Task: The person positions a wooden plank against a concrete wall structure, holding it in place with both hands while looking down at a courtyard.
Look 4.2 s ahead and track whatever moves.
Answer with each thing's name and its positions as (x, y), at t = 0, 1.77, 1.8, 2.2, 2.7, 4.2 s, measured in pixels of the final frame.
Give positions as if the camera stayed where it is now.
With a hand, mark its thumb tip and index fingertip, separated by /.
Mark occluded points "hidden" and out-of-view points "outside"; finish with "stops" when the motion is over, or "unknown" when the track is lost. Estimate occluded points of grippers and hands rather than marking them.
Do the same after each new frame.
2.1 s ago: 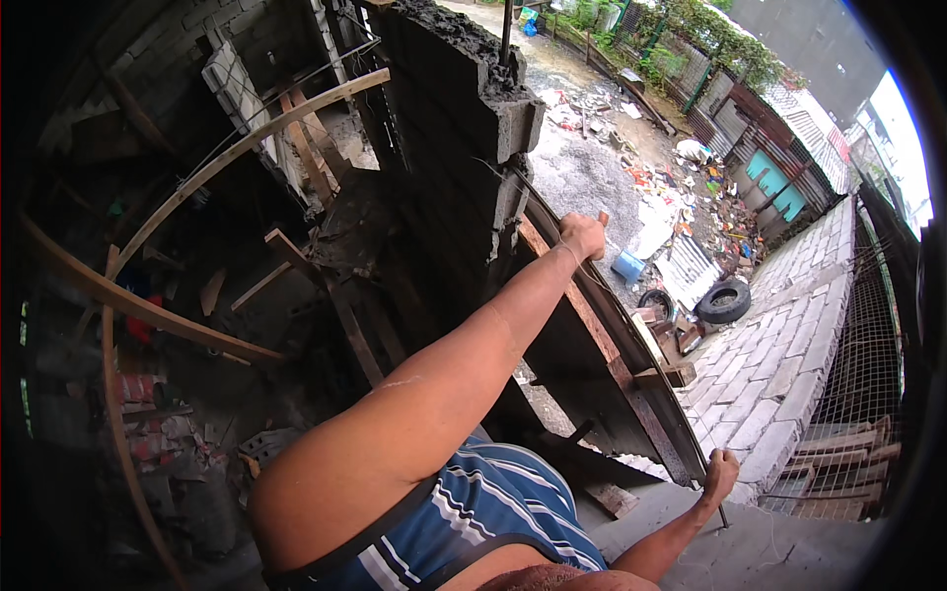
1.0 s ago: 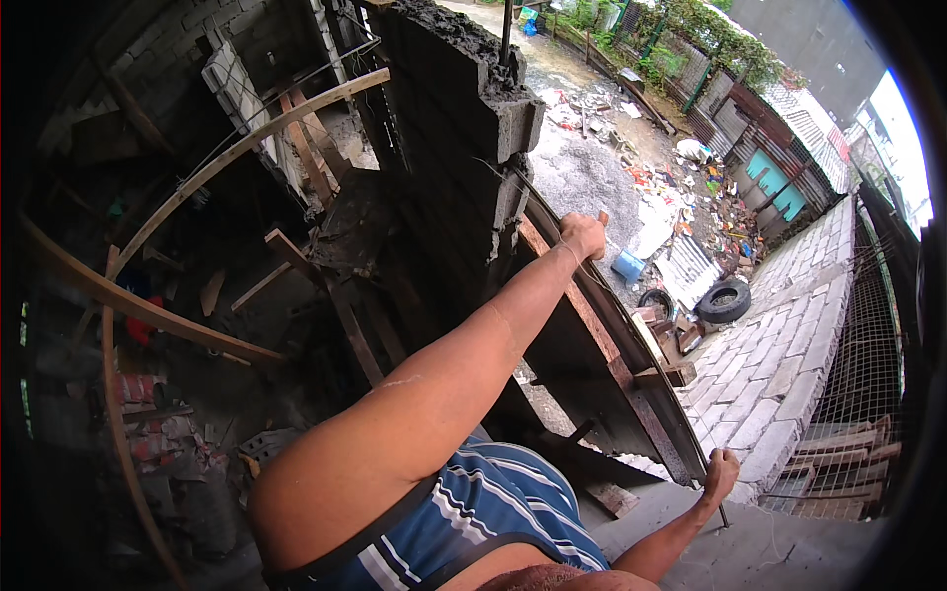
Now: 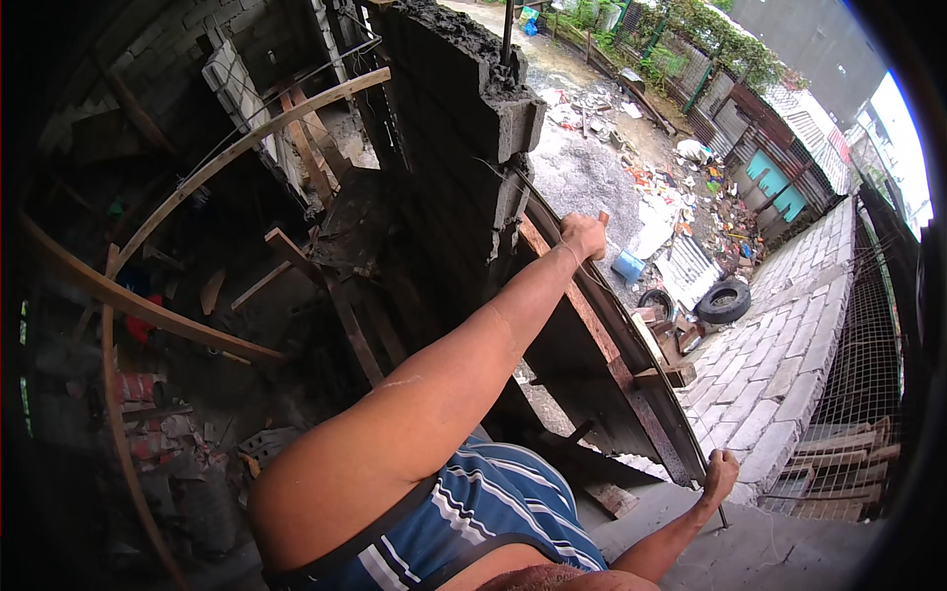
right hand: (719, 450)/(715, 456) (721, 441)/(716, 454) (722, 439)/(716, 453) (730, 434)/(717, 454) (724, 437)/(719, 455) (722, 439)/(718, 454)

